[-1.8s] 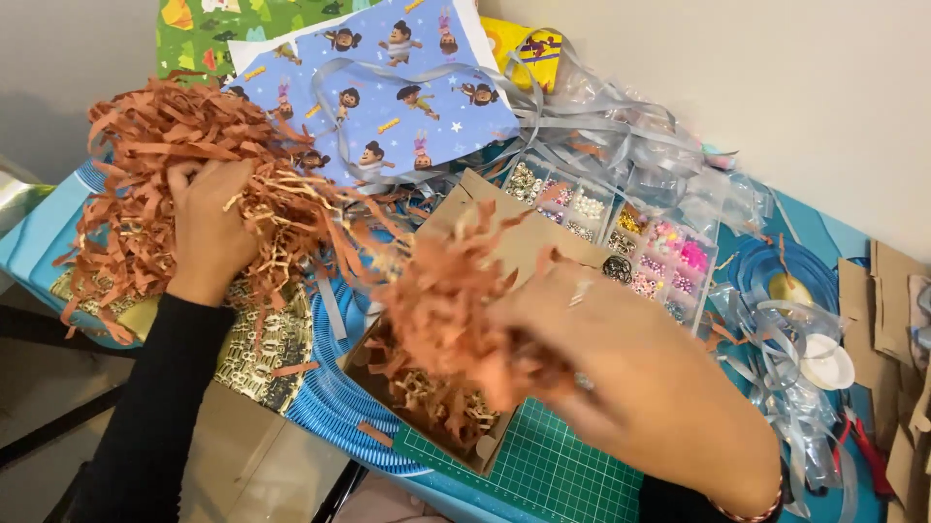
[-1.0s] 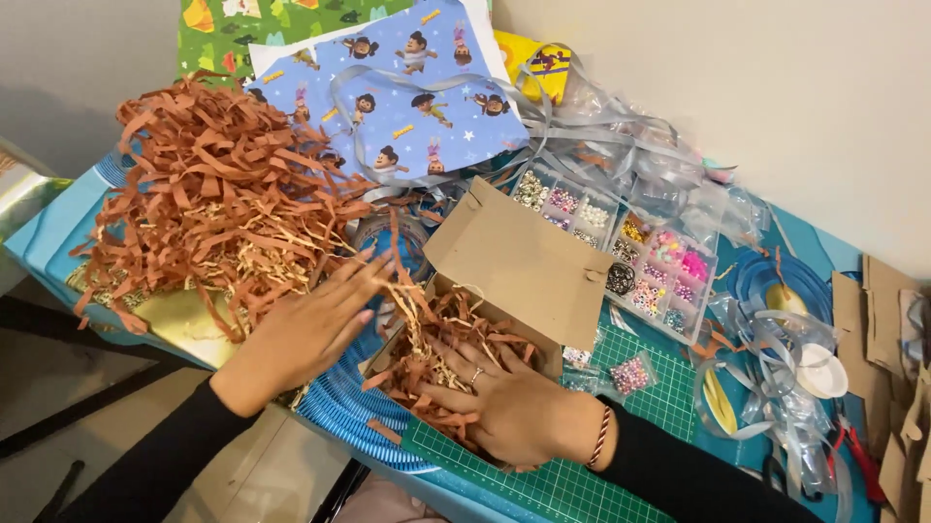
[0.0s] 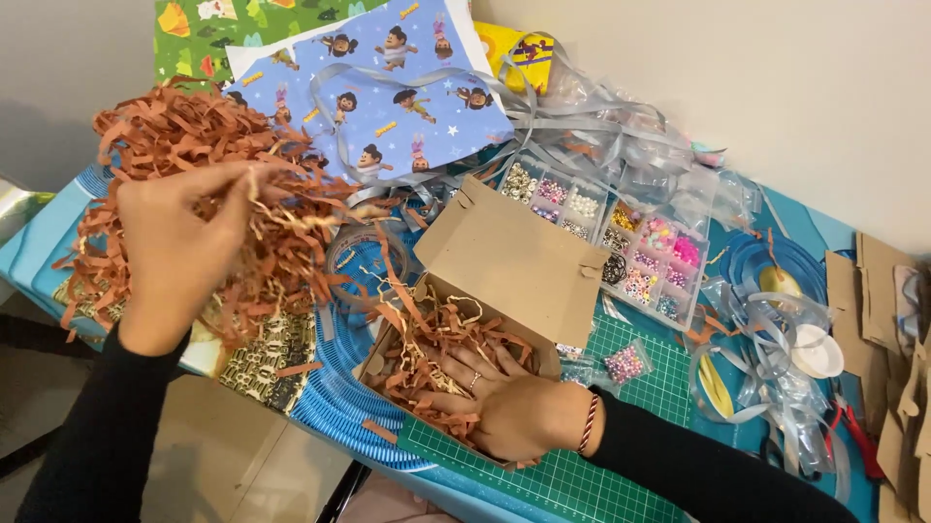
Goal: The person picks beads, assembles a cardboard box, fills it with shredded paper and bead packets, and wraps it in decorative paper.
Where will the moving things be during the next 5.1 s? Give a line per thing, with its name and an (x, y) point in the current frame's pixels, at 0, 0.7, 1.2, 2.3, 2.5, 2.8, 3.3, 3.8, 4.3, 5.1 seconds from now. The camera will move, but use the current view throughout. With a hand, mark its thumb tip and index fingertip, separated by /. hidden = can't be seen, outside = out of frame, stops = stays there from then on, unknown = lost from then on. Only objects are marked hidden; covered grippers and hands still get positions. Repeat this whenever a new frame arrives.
brown cardboard box with lid: (483, 312) (490, 313) (487, 313) (492, 314) (503, 313) (509, 322) stops
handful of brown shredded paper: (444, 360) (454, 380) (453, 366) (475, 373) (492, 378) (496, 374) (491, 382) (498, 383) (529, 391) (514, 385)
left hand: (261, 177)/(272, 173) (398, 342)/(409, 327) (371, 259)/(360, 266) (456, 396)/(428, 387) (459, 402)/(455, 372) (442, 432)/(449, 392) (475, 416)/(459, 393) (418, 335)/(429, 317) (486, 404)/(536, 371) (470, 480)/(502, 446)
right hand: (486, 423)/(419, 394) (419, 365)/(444, 322) (445, 372)/(445, 375) (511, 399)/(508, 395) (547, 400)/(510, 358) (576, 432)/(564, 405) (519, 428)/(498, 374) (647, 385)/(632, 381) (650, 380)/(639, 365) (631, 365)/(639, 337)

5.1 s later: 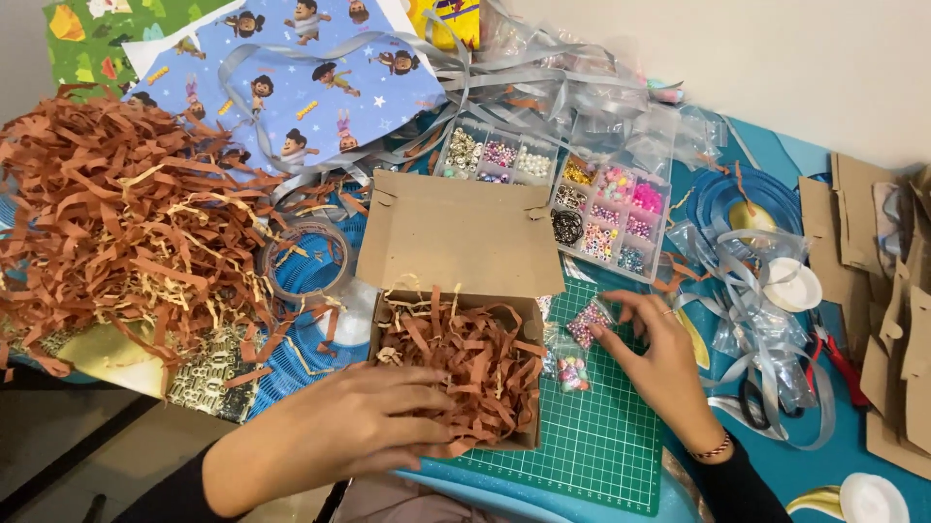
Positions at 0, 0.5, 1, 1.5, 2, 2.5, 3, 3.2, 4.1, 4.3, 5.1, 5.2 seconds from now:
brown cardboard box with lid: (458, 301) (458, 301) (458, 301) (458, 301) (458, 301) (458, 301) (458, 301) (464, 307) (482, 301) (485, 299) (476, 295) (463, 290)
handful of brown shredded paper: (463, 369) (467, 371) (472, 377) (482, 376) (480, 371) (465, 373) stops
packet of purple-pink beads: (588, 325) (585, 322) (585, 323) (584, 319) (583, 325) (588, 325) (590, 330) (598, 332) (435, 342) (435, 336) (429, 329) (429, 329)
left hand: (422, 475)/(456, 434) (420, 389)/(434, 378) (450, 436)/(448, 314) (460, 414)/(470, 359) (505, 442)/(527, 351) (514, 397)/(517, 371) (366, 426)/(375, 341) (426, 444)/(419, 390) (453, 437)/(407, 339) (455, 433)/(414, 342) (449, 423)/(401, 376) (446, 419)/(396, 378)
right hand: (596, 328)/(604, 298) (592, 327)/(605, 286) (592, 326)/(600, 292) (593, 326)/(600, 285) (602, 323)/(578, 295) (595, 333)/(583, 300) (595, 339)/(592, 312) (598, 339)/(606, 324) (435, 345)/(438, 319) (445, 339)/(461, 312) (594, 301)/(601, 304) (577, 323)/(584, 307)

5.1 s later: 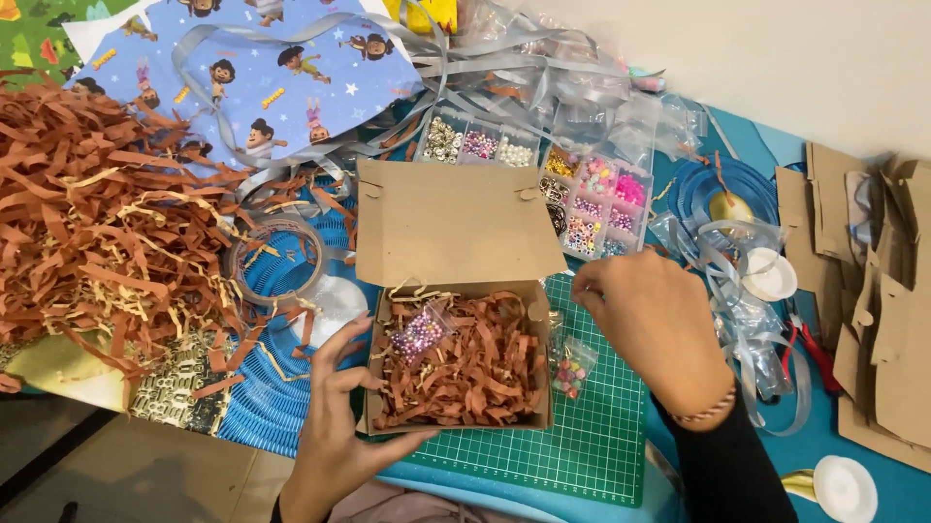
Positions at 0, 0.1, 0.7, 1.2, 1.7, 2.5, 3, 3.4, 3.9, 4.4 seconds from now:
packet of blue beads: (556, 343) (556, 343) (559, 283) (463, 320) stops
packet of large pastel beads: (570, 372) (570, 372) (570, 372) (570, 372) (570, 372) (570, 372) (570, 372) (567, 385) (597, 379) (530, 320)
left hand: (433, 425)/(382, 380) (429, 421)/(376, 381) (426, 421)/(381, 377) (430, 421)/(381, 375) (429, 420)/(381, 373) (439, 408)/(421, 422) (417, 407)/(403, 410) (364, 436)/(386, 408) (449, 424)/(456, 376) (452, 450)/(475, 387)
right hand: (578, 295)/(585, 297) (561, 316)/(568, 300) (580, 305)/(581, 258) (490, 319)/(482, 291) (480, 381)/(516, 396) (480, 384)/(477, 379) (530, 320)/(522, 328) (579, 390)/(574, 370) (592, 391)/(588, 375) (551, 337)/(554, 325)

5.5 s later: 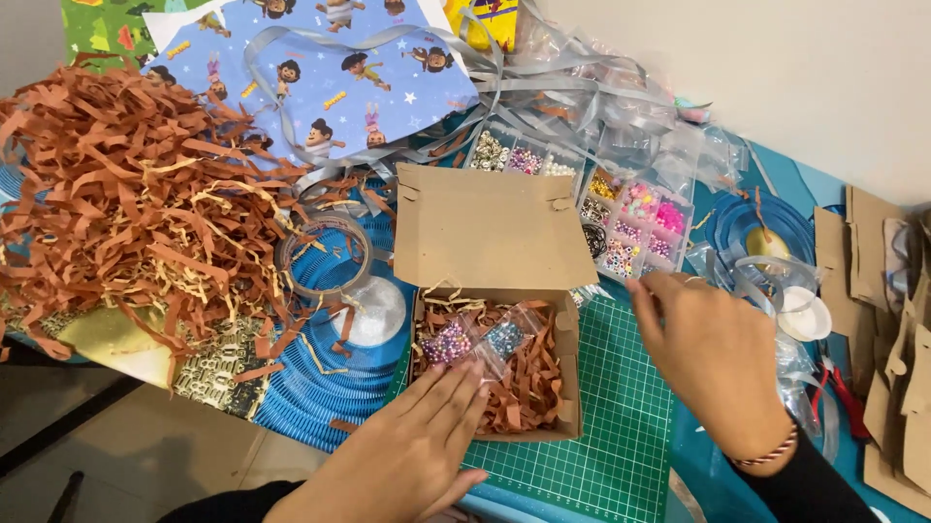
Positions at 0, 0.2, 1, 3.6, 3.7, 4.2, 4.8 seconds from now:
packet of white letter beads: (586, 295) (586, 295) (590, 337) (444, 375) stops
small clear zip bag: hidden hidden hidden (699, 252) (704, 240) (746, 312) (729, 282)
left hand: (490, 483)/(492, 397) (501, 489)/(500, 386) (469, 450)/(482, 389) unknown
right hand: (627, 291)/(645, 309) (596, 330)/(586, 293) (610, 355)/(606, 332) (702, 257)/(708, 244) (708, 245)/(720, 238) (773, 274)/(840, 198) (723, 271)/(822, 210)

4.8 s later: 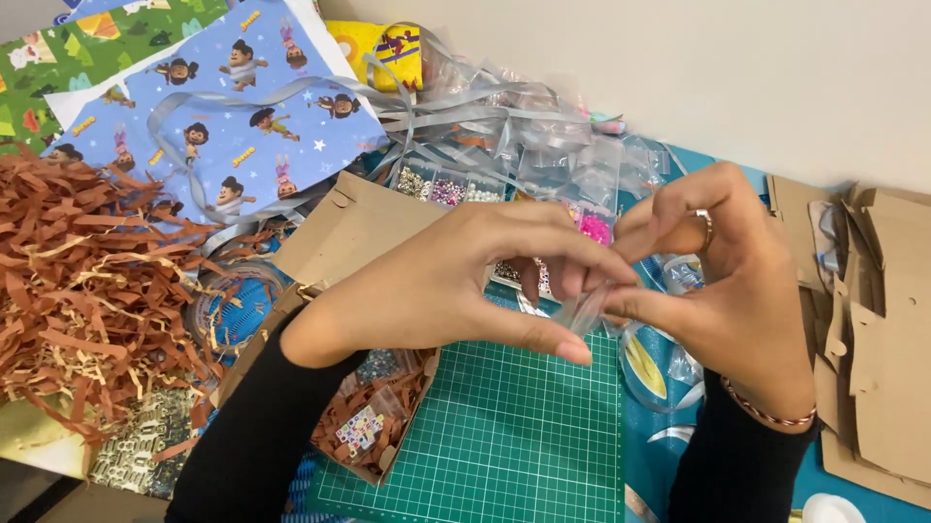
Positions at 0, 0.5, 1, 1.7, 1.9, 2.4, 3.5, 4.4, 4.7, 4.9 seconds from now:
small clear zip bag: (582, 312) (579, 268) (569, 283) (543, 286) (545, 269) (538, 287) (528, 256) (530, 262) (534, 259) (528, 238)
small metal charm: hidden hidden hidden hidden hidden hidden hidden (547, 247) (557, 224) (557, 210)
left hand: (581, 359)/(631, 283) (585, 313)/(616, 209) (596, 325)/(627, 237) (587, 328)/(612, 268) (582, 317)/(603, 238) (566, 312)/(532, 295) (550, 289)/(570, 229) (563, 287)/(531, 267) (563, 286)/(552, 244) (558, 265)/(549, 209)
right hand: (590, 297)/(660, 230) (684, 226)/(616, 250) (620, 242)/(567, 282) (595, 260)/(541, 291) (603, 255)/(550, 273) (568, 274)/(542, 282) (549, 210)/(539, 212) (548, 252)/(546, 227) (568, 219)/(569, 195) (569, 207)/(574, 216)

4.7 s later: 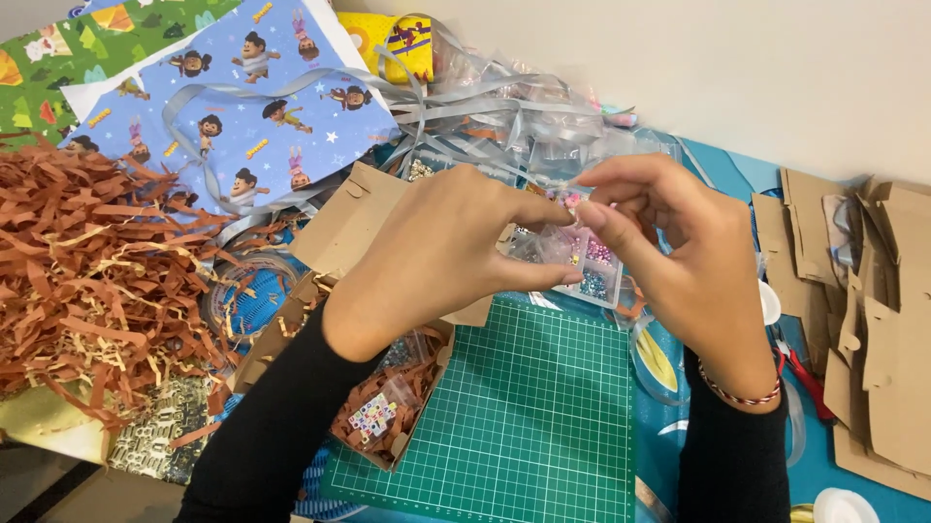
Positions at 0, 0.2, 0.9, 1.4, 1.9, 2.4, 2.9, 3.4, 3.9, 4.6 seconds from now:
small clear zip bag: (550, 247) (544, 226) (529, 208) (525, 205) (524, 210) (515, 224) (548, 240) (546, 233) (541, 227) (536, 250)
black metal rings: hidden hidden hidden hidden hidden (593, 172) (580, 209) (561, 215) (544, 236) (519, 264)
left hand: (580, 274)/(568, 232) (574, 253)/(565, 197) (557, 222)/(543, 182) (553, 221)/(540, 185) (553, 227)/(544, 192) (554, 247)/(539, 215) (572, 275)/(562, 227) (567, 263)/(567, 215) (563, 240)/(553, 202) (565, 234)/(582, 232)
right hand: (585, 207)/(586, 183) (584, 196)/(588, 205) (525, 247)/(524, 217) (544, 230)/(553, 241) (549, 230)/(542, 231) (595, 179)/(591, 188) (593, 214)/(592, 217) (588, 211)/(579, 219) (553, 235)/(564, 221) (573, 217)/(576, 237)

